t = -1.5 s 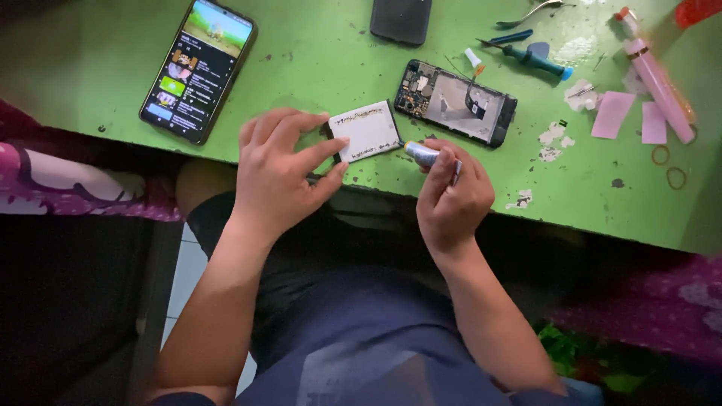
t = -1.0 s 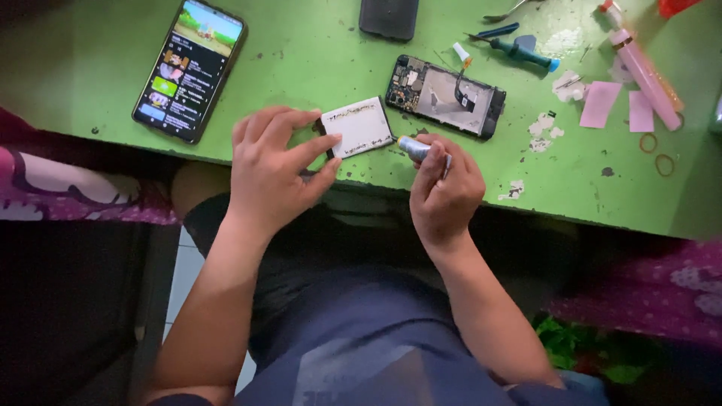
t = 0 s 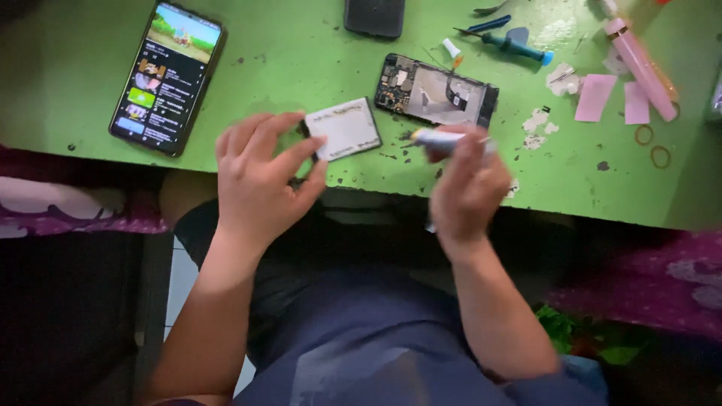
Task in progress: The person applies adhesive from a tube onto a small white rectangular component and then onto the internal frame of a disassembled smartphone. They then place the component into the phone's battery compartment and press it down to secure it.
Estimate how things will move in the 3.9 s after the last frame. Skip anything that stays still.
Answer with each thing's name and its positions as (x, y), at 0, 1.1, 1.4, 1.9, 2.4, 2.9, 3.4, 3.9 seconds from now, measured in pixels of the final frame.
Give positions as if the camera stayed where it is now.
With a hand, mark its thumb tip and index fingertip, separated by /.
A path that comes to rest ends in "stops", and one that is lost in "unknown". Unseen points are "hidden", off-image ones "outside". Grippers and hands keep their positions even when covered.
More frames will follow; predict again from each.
white rectangular phone battery: (343, 130) (329, 120) stops
yellow and silver adhesive tube: (447, 140) (485, 60) (481, 64) (484, 63) (489, 63) (490, 67) stops
left hand: (321, 156)/(317, 145) (469, 148)/(454, 112) (469, 149)/(456, 112) stops
right hand: (475, 141)/(431, 140) (498, 44)/(479, 60) (496, 44)/(472, 57) (500, 43)/(476, 56) (504, 42)/(480, 60) (506, 47)/(482, 62) (504, 43)/(481, 58) (509, 43)/(488, 61)

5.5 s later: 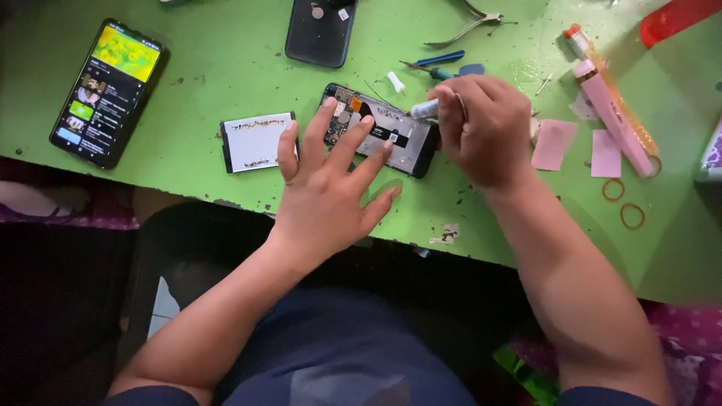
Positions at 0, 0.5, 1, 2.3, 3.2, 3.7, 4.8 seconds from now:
yellow and silver adhesive tube: (437, 107) (438, 111) (442, 110) (451, 109) (439, 136) (433, 140) (422, 142)
left hand: (397, 188)/(386, 153) (398, 188)/(387, 153) (398, 188)/(387, 155) (398, 190)/(387, 153) (393, 180)/(380, 152) (415, 227)/(387, 182) (412, 225)/(381, 189)
right hand: (442, 89)/(435, 101) (442, 93)/(438, 103) (448, 90)/(441, 103) (457, 87)/(452, 103) (447, 112)/(446, 140) (433, 117)/(434, 138) (423, 121)/(428, 141)

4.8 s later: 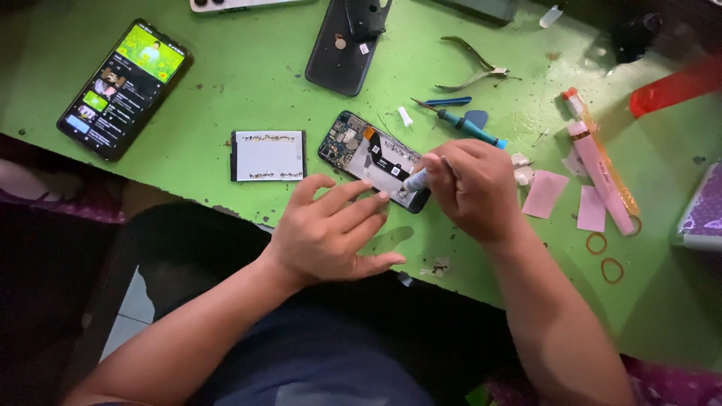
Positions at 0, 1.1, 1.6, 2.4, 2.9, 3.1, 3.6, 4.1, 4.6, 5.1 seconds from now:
yellow and silver adhesive tube: (424, 177) (421, 176) (417, 177) (408, 177) (405, 173) (406, 172) (405, 170) (404, 170) (399, 171) (396, 168)
right hand: (428, 158)/(429, 177) (426, 158)/(428, 175) (420, 161)/(422, 178) (413, 161)/(408, 175) (410, 156)/(404, 171) (411, 155)/(405, 170) (410, 157)/(412, 175) (409, 154)/(401, 166) (404, 156)/(398, 166) (401, 153)/(396, 160)

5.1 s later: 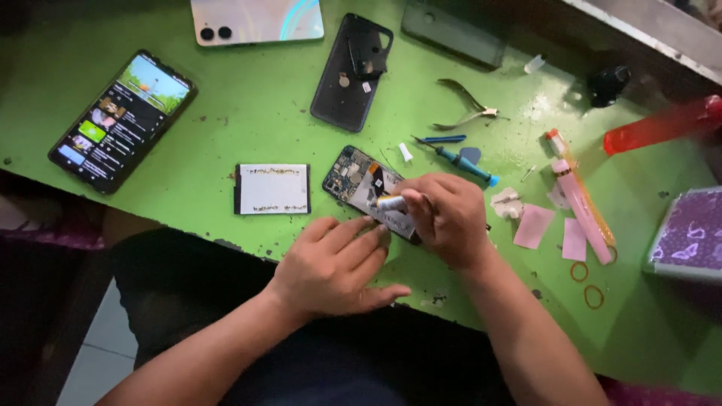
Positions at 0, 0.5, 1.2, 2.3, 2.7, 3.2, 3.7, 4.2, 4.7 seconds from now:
yellow and silver adhesive tube: (398, 203) (393, 207) (432, 233) (292, 260) (329, 293) (370, 335) (354, 339) (357, 341) (349, 348)
small white tube cap: (405, 152) (405, 152) (405, 152) (405, 159) (431, 151) (448, 259) (426, 275) (428, 281) (428, 291)
left hand: (414, 293)/(384, 249) (413, 292)/(383, 248) (349, 329)/(338, 270) (278, 242)/(306, 278) (327, 277)/(369, 275) (376, 330)/(413, 298) (364, 329)/(403, 299) stops
right hand: (405, 189)/(397, 194) (395, 207)/(393, 202) (453, 258)/(441, 233) (412, 157)/(408, 158) (433, 167)/(429, 150) (458, 268)/(461, 250) (437, 282)/(434, 266) (440, 286)/(438, 270) (435, 296)/(442, 287)

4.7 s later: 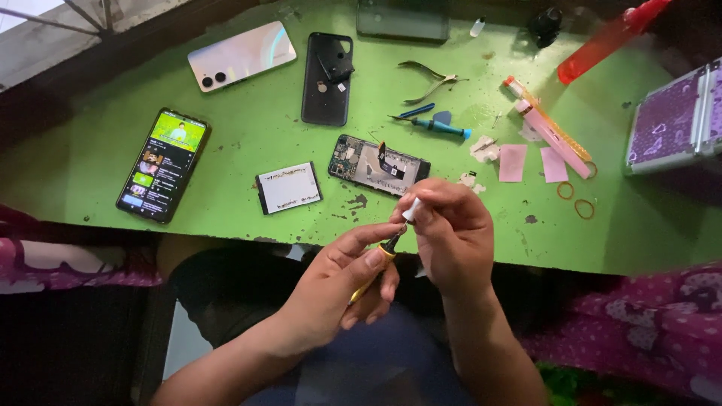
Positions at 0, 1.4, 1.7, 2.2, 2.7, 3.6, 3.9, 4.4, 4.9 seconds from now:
white rectangular phone battery: (288, 187) (288, 187) (288, 187) (288, 187) (319, 198) (424, 177) (400, 169) (385, 168) (388, 165)
yellow and silver adhesive tube: (372, 271) (368, 257) (387, 252) (586, 189) (557, 183) stops
small white tube cap: (413, 209) hidden hidden hidden hidden (566, 215) stops
left hand: (379, 251)/(404, 232) (375, 267)/(363, 239) (389, 266)/(389, 244) (291, 223)/(272, 146) (311, 226)/(326, 183) (340, 156)/(335, 121) (337, 165)/(347, 137) (314, 164)/(334, 132) (327, 172)/(335, 144)
right hand: (420, 211)/(420, 201) (386, 236)/(401, 253) (400, 237)/(403, 254) (604, 216)/(583, 223) (543, 199)/(536, 200) (418, 201)/(425, 177) (397, 193)/(401, 168) (382, 189)/(382, 168) (383, 185)/(384, 163)

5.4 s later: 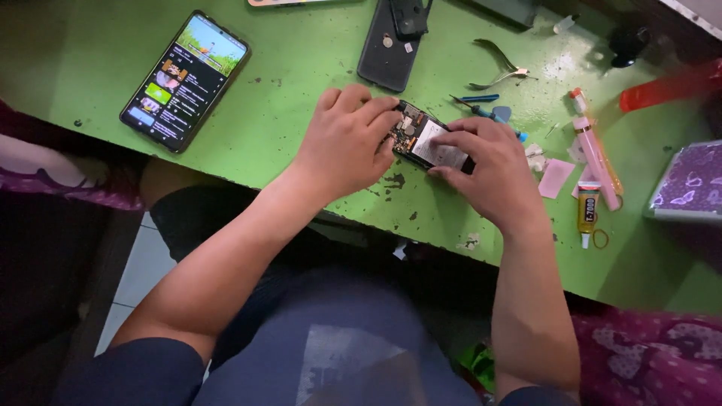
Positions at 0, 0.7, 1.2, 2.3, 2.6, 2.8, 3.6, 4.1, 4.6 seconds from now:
white rectangular phone battery: (442, 147) (442, 149) (446, 149) (437, 157) (437, 157) (437, 157) (441, 180) (424, 184) (426, 189)
disassembled smartphone: (431, 140) (434, 144) (436, 146) (430, 151) (428, 152) (428, 156) (440, 163) (428, 169) (428, 172)
left hand: (390, 139)/(396, 116) (393, 139)/(396, 121) (443, 161)/(446, 130) (406, 173)/(429, 106) (409, 171)/(431, 100) (407, 179)/(436, 99) (435, 158)/(455, 138) (409, 152)/(428, 140) (409, 147)/(430, 131)
right hand: (437, 168)/(434, 141) (466, 160)/(471, 140) (459, 176)/(475, 152) (444, 180)/(478, 149) (445, 185)/(478, 153) (443, 191)/(475, 159) (431, 186)/(436, 184) (424, 183)/(429, 192) (428, 188)/(430, 194)

